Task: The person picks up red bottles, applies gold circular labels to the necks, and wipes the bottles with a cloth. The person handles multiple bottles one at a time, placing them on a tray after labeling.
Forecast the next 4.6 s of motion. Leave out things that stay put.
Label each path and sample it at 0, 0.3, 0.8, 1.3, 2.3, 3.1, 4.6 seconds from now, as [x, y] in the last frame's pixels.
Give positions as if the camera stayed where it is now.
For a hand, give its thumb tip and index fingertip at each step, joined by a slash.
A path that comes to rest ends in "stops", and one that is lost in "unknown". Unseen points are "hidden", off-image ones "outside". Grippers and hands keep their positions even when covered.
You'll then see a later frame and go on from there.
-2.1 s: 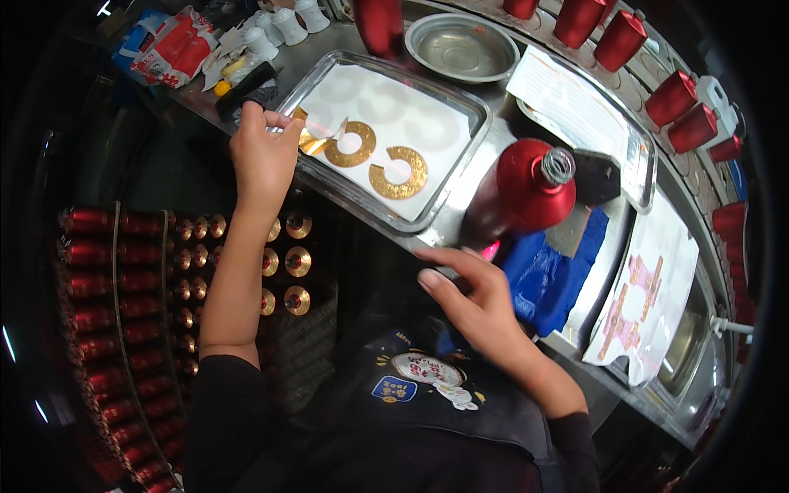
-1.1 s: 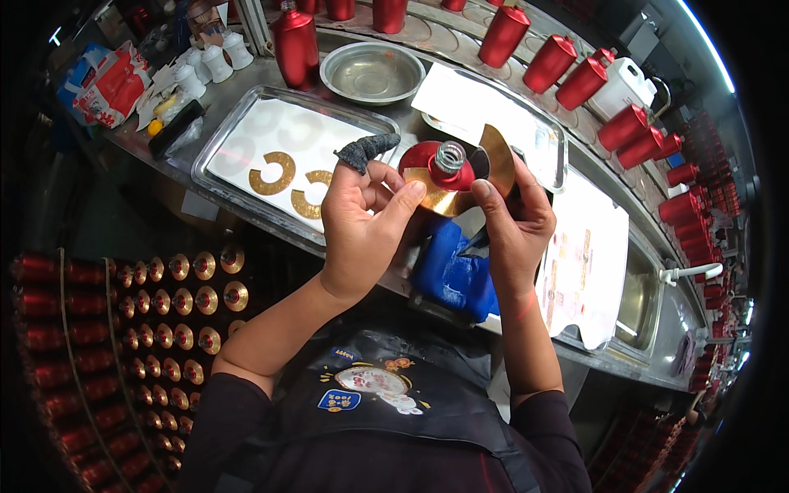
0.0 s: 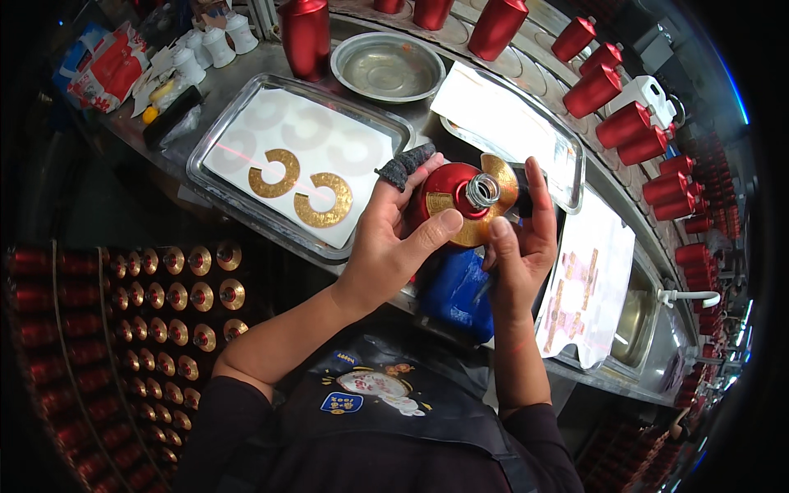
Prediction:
red bottle: [451, 205] [451, 206] [452, 206] [447, 204] [447, 197] [439, 216] [436, 224]
gold C-shaped label: [478, 222] [475, 226] [466, 228] [461, 224] [454, 207] [438, 226] [428, 236]
left hand: [454, 216]/[433, 156] [449, 221]/[430, 158] [450, 211]/[430, 161] [453, 229]/[422, 161] [461, 265]/[452, 233] [445, 263]/[441, 167] [447, 238]/[444, 176]
right hand: [489, 218]/[530, 163] [470, 228]/[524, 162] [486, 216]/[521, 161] [472, 222]/[512, 160] [493, 194]/[508, 148] [476, 206]/[501, 146] [460, 233]/[461, 204]

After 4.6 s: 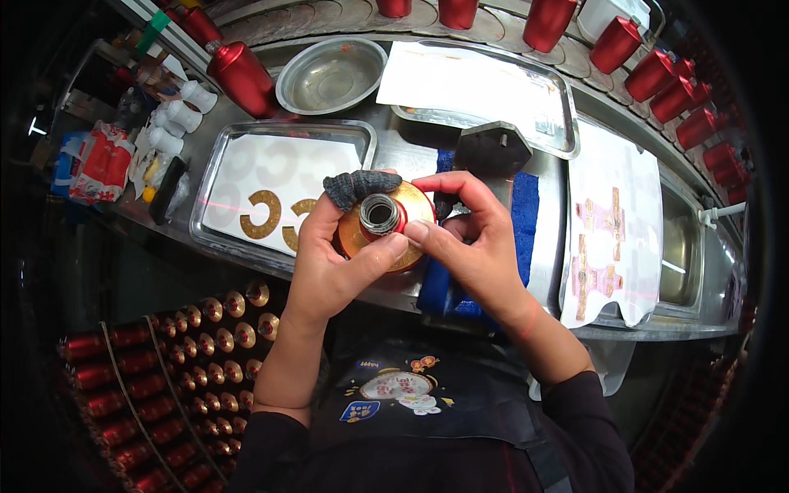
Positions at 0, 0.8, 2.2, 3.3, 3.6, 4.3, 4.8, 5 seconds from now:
red bottle: [386, 226] [386, 225] [406, 224] [412, 217] [419, 220] [415, 223] [410, 224] [402, 230]
gold C-shaped label: [385, 239] [386, 241] [408, 229] [411, 214] [425, 207] [424, 215] [412, 227] [403, 239]
dark blue scraper card: hidden [477, 247] [431, 253] [451, 260] [471, 244] [466, 268] [424, 277] [472, 233]
left hand: [399, 238]/[383, 173] [387, 243]/[376, 171] [426, 269]/[392, 180] [438, 241]/[371, 182] [453, 247]/[397, 179] [450, 238]/[387, 187] [448, 245]/[380, 191] [438, 260]/[379, 195]
right hand: [419, 226]/[419, 193] [463, 224]/[475, 191] [442, 255]/[427, 253] [432, 256]/[431, 249] [442, 241]/[446, 234] [443, 253]/[450, 249] [434, 291]/[426, 293] [455, 225]/[466, 207]

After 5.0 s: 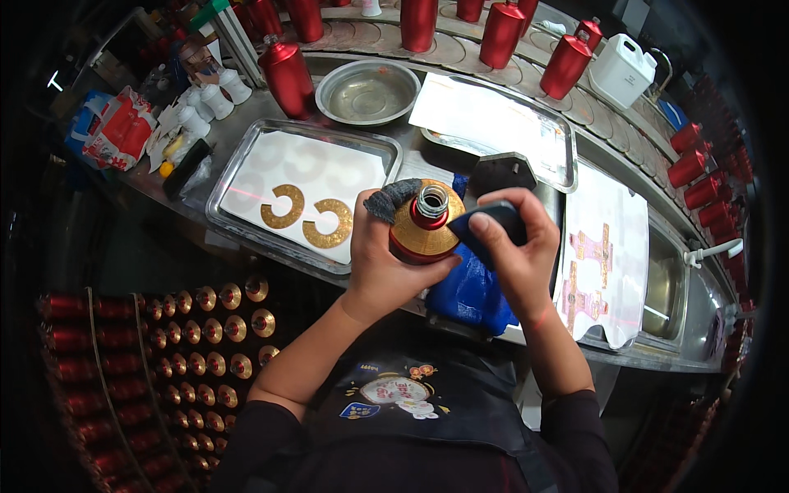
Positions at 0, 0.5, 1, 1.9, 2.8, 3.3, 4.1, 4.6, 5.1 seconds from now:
red bottle: [425, 227] [415, 229] [428, 235] [425, 187] [506, 230] stops
gold C-shaped label: [425, 234] [416, 241] [430, 248] [421, 144] [510, 187] [510, 187] hidden hidden hidden
dark blue scraper card: [487, 230] [484, 209] [455, 172] [532, 277] [525, 328] [539, 326] [578, 299] [505, 333] [489, 330]
thin gold strip label: hidden hidden hidden hidden hidden hidden [548, 239] [476, 284] [466, 279]
left hand: [452, 258]/[411, 193] [431, 298]/[406, 186] [427, 292]/[415, 189] [458, 211]/[393, 134] [485, 163]/[440, 156] [409, 80]/[402, 67] [541, 227]/[535, 192] [456, 277]/[440, 266] [445, 271]/[437, 245]
right hand: [474, 222]/[483, 210] [469, 188]/[472, 173] [430, 165]/[429, 153] [526, 257]/[526, 234] [499, 332]/[521, 270] [535, 298]/[550, 257] [557, 258]/[556, 257] [492, 291]/[497, 294] [483, 281]/[489, 285]

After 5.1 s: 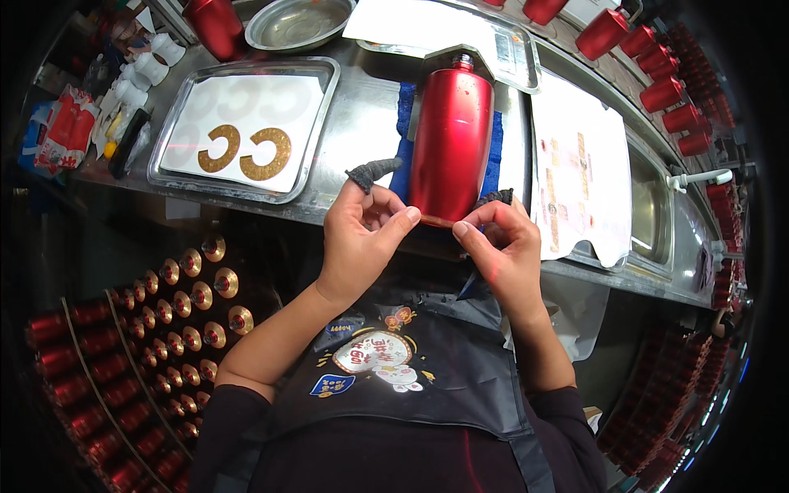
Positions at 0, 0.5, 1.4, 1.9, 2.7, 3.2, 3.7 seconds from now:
dark blue scraper card: [470, 282] [493, 279] [496, 286] [499, 289] [496, 289] [498, 293] [497, 295]
thin gold strip label: [436, 221] [451, 222] [451, 223] [461, 227] stops
left hand: [410, 213]/[397, 181] [423, 223]/[417, 150] [422, 206]/[392, 139] [441, 221]/[402, 142] [435, 219]/[399, 147] [412, 197]/[390, 142] [433, 219]/[399, 147]
right hand: [459, 222]/[467, 227] [475, 223]/[479, 226] [480, 227]/[482, 232] [485, 231]/[487, 236] [483, 230]/[487, 238] stops

